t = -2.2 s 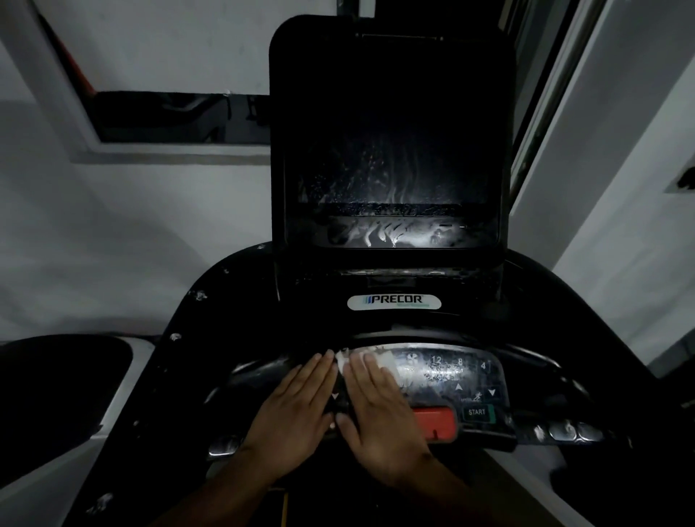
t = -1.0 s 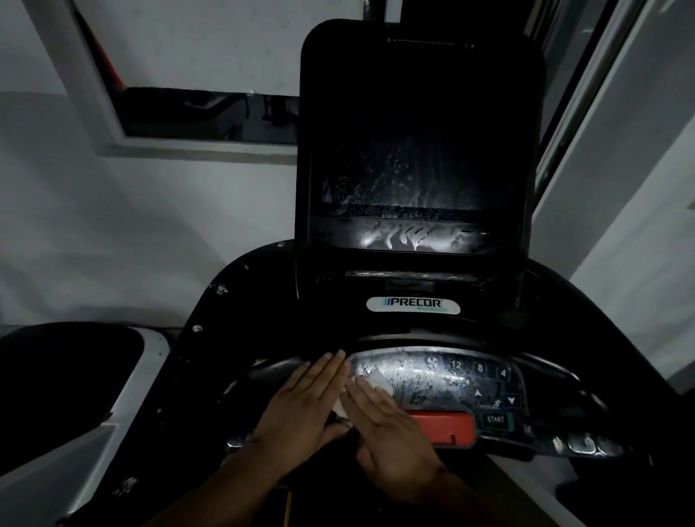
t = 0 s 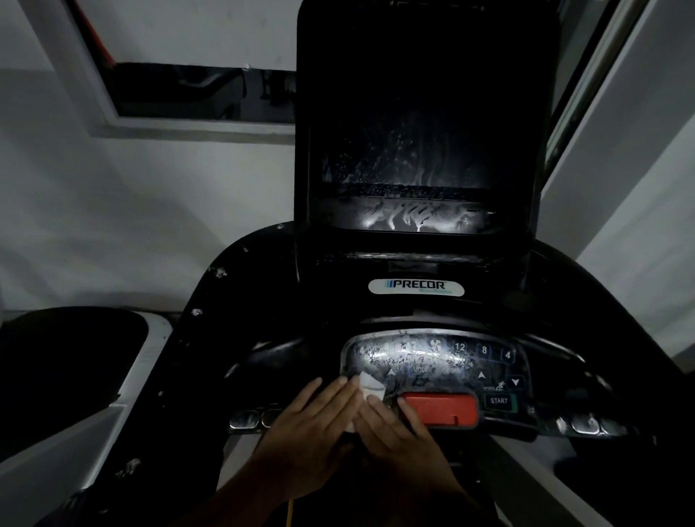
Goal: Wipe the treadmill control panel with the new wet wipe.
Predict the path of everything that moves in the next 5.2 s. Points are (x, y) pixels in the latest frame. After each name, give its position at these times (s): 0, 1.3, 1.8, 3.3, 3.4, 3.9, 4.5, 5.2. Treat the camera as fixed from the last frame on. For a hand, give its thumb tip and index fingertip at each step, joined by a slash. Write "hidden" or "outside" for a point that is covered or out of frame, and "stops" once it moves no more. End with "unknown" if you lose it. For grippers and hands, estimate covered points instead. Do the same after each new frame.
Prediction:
white wet wipe: (368, 391) (373, 391) (363, 389) (418, 350) (420, 364) (434, 374) (447, 366) (476, 375)
left hand: (349, 439)/(353, 392) (381, 441)/(377, 393) (362, 433)/(366, 386) (418, 399)/(421, 356) (416, 414)/(424, 370) (394, 408)/(393, 360) (409, 418)/(404, 360) (447, 438)/(434, 368)
right hand: (364, 438)/(361, 412) (401, 433)/(396, 383) (409, 432)/(413, 377) (435, 429)/(439, 375) (437, 429)/(443, 377) (422, 434)/(427, 381) (429, 417)/(437, 375) (448, 430)/(460, 385)

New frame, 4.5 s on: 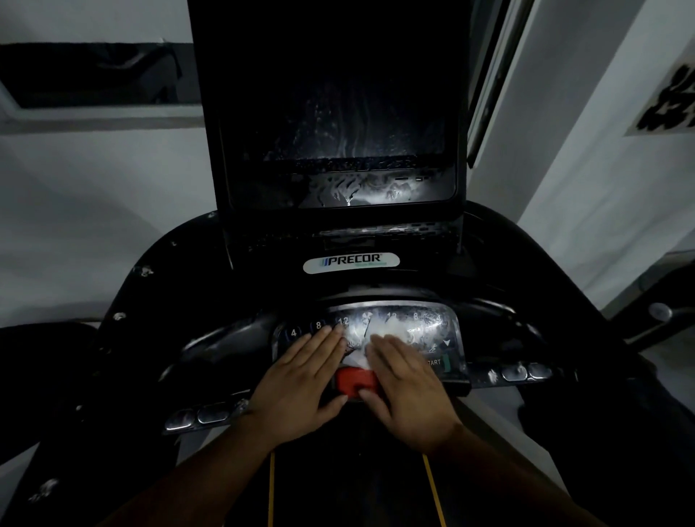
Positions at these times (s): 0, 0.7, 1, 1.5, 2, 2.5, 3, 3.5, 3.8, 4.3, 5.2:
white wet wipe: (380, 337) (409, 341) (424, 339) (451, 369) (471, 371) (482, 368) (511, 370) (512, 374) (525, 370) (545, 368) (570, 367)
left hand: (344, 393)/(338, 337) (383, 406)/(369, 341) (393, 404)/(376, 340) (424, 420)/(414, 356) (455, 430)/(454, 364) (463, 428)/(460, 366) (455, 438)/(469, 372) (470, 435)/(473, 374) (481, 431)/(475, 374) (493, 424)/(485, 369) (489, 425)/(483, 367)
right hand: (363, 389)/(372, 347) (383, 398)/(396, 353) (402, 391)/(416, 349) (452, 414)/(451, 365) (470, 404)/(472, 370) (469, 418)/(479, 371) (490, 414)/(510, 369) (487, 415)/(502, 364) (501, 415)/(517, 362) (522, 404)/(534, 356) (532, 392)/(562, 349)

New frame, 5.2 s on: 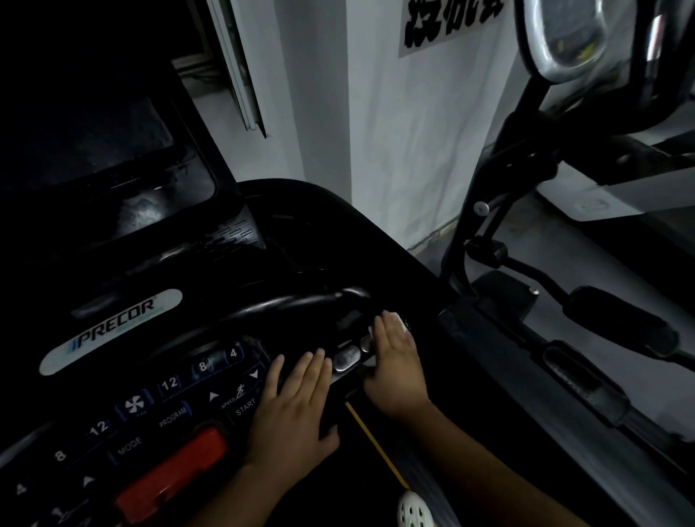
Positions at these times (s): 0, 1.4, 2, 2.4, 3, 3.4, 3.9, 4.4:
white wet wipe: (395, 324) (362, 347) (349, 350) (350, 348) (359, 355) (371, 331) (341, 359) (338, 343)
left hand: (334, 432)/(317, 367) (329, 431)/(317, 370) (326, 449)/(314, 376) (329, 446)/(317, 376) (327, 431)/(313, 372) (327, 433)/(314, 371) (314, 436)/(304, 374) (289, 448)/(282, 381)
right hand: (371, 365)/(383, 309) (358, 377)/(350, 332) (358, 340)/(361, 327) (349, 372)/(351, 338) (362, 413)/(354, 354) (365, 390)/(368, 331) (351, 429)/(339, 368) (336, 417)/(331, 355)

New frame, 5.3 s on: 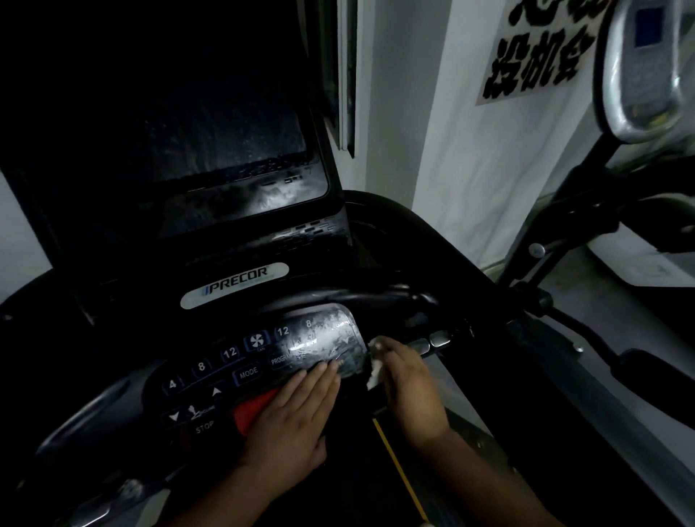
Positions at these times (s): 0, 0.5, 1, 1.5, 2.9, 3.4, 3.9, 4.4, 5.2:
white wet wipe: (377, 364) (336, 362) (320, 341) (239, 374) (101, 514) (88, 495) (60, 506) (52, 519) (20, 525)
left hand: (322, 445)/(327, 384) (308, 458)/(316, 382) (296, 436)/(257, 387) (242, 475)/(197, 427) outside outside outside/(91, 511) outside outside
right hand: (379, 374)/(372, 354) (335, 388)/(337, 349) (298, 380)/(315, 327) (221, 421)/(230, 365) outside/(126, 485) outside outside/(131, 497) outside/(132, 492) outside/(127, 492)

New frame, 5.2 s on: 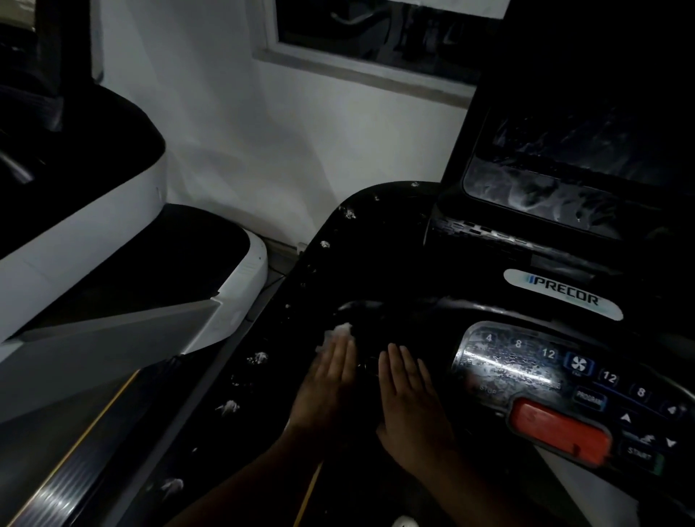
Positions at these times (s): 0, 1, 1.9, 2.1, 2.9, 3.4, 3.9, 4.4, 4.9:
white wet wipe: (339, 336) (362, 357) (391, 381) (408, 370) (409, 334) (409, 241) (406, 188) (413, 180) (410, 186)
left hand: (368, 409)/(347, 353) (362, 443)/(380, 372) (360, 413)/(349, 363) (365, 401)/(357, 366) (353, 378)/(365, 314) (372, 284)/(376, 234) (391, 225)/(380, 194) (381, 219)/(373, 194) (379, 221)/(371, 205)
right hand: (384, 451)/(390, 373) (391, 427)/(387, 352) (395, 427)/(406, 364) (396, 430)/(400, 374) (401, 389)/(409, 322) (406, 293)/(412, 231) (404, 212)/(403, 191) (401, 193)/(406, 171) (392, 196)/(396, 177)

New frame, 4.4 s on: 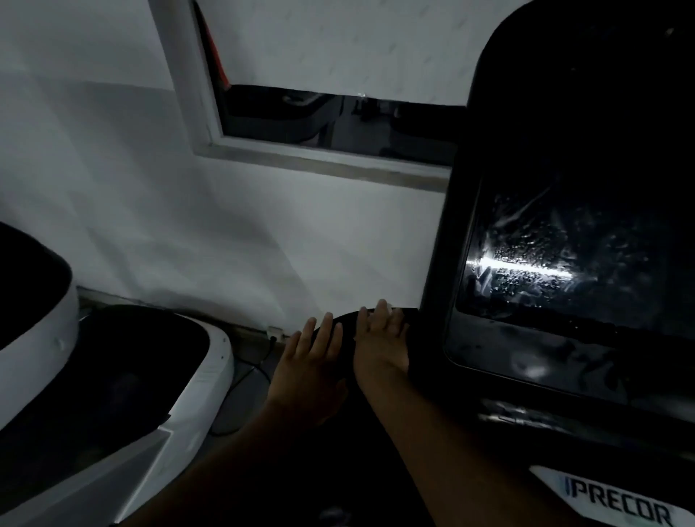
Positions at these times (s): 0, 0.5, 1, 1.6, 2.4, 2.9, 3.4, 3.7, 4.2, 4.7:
white wet wipe: (380, 315) (377, 321) (379, 315) (379, 332) (367, 321) (341, 337) (350, 331) (345, 340) (327, 342) (324, 340)
left hand: (344, 385)/(330, 340) (342, 381)/(331, 349) (338, 386)/(328, 347) (342, 388)/(331, 349) (337, 393)/(327, 353) (319, 394)/(306, 358) (320, 392)/(306, 357) (309, 399)/(297, 372) (307, 399)/(294, 368) (302, 413)/(282, 376)
right hand: (366, 335)/(369, 301) (355, 338)/(358, 309) (373, 321)/(380, 302) (368, 366)/(376, 361) (362, 331)/(366, 306) (340, 377)/(329, 325) (345, 356)/(340, 313) (346, 376)/(333, 324) (326, 383)/(313, 327) (318, 385)/(308, 328)

